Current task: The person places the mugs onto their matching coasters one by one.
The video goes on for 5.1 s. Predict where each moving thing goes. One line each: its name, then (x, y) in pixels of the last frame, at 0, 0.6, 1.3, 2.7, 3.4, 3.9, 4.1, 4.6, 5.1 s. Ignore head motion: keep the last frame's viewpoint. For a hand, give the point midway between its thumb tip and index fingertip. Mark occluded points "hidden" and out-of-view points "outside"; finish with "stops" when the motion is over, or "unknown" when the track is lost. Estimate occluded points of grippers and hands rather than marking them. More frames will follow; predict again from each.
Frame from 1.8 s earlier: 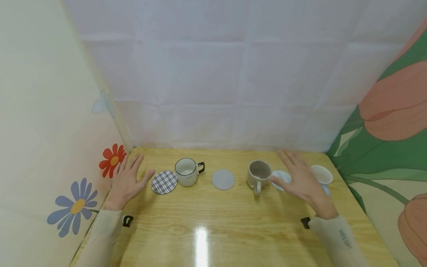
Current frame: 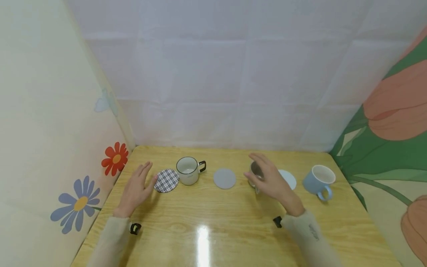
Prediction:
left hand: (156, 172) (157, 178) (158, 184) stops
right hand: (251, 164) (241, 166) (235, 167) (224, 163) (217, 161) (215, 161) (214, 160) (210, 159) (207, 159)

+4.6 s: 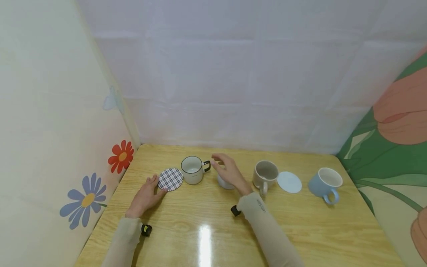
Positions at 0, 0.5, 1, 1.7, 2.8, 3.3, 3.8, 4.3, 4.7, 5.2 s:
white mug with black rim and handle: (193, 170) (193, 170) (193, 170) (193, 170) (193, 170) (192, 171) (191, 168) (189, 164) (186, 164) (186, 161)
right hand: (215, 159) (212, 159) (209, 160) (207, 163) (210, 169) (209, 170) (207, 169) (204, 168) (201, 169) (200, 169)

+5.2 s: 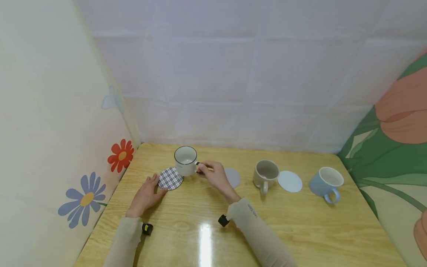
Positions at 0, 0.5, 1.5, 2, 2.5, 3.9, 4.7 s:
white mug with black rim and handle: (186, 161) (185, 162) (181, 163) (182, 163) (178, 163) (172, 166) (168, 167)
right hand: (200, 168) (198, 169) (192, 172) (190, 173) (187, 173) (181, 176) (177, 178)

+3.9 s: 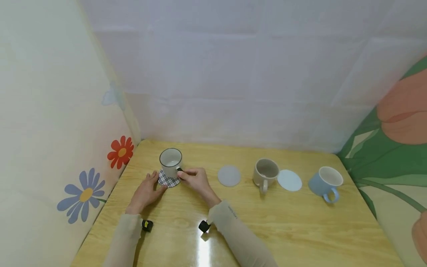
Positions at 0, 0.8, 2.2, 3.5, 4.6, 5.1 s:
right hand: (180, 173) (176, 176) (175, 179) (174, 179) (174, 183) (175, 182)

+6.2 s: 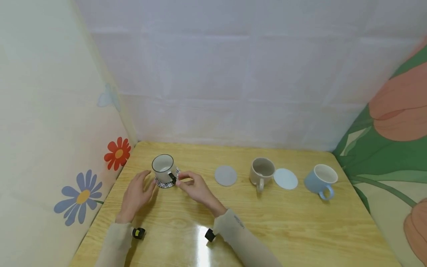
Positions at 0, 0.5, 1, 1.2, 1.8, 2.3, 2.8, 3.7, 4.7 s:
left hand: (154, 177) (152, 178) (154, 178) (154, 177) (155, 176) (160, 176) (165, 177) (178, 178) (195, 176)
right hand: (179, 181) (184, 181) (191, 182) (194, 182) (202, 181) (206, 181) (211, 183) (218, 185) (232, 184)

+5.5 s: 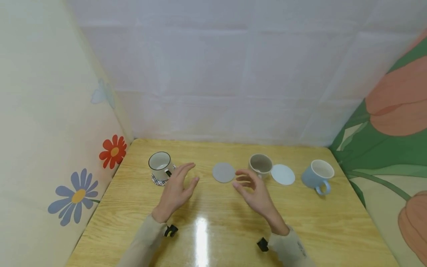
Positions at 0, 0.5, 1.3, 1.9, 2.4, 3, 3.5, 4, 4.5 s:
left hand: (199, 172) (206, 170) (211, 170) (214, 171) (216, 172) (219, 172) stops
right hand: (239, 180) (244, 179) (255, 176) (262, 179) (264, 180) (267, 183) (269, 184) (267, 184) (265, 185)

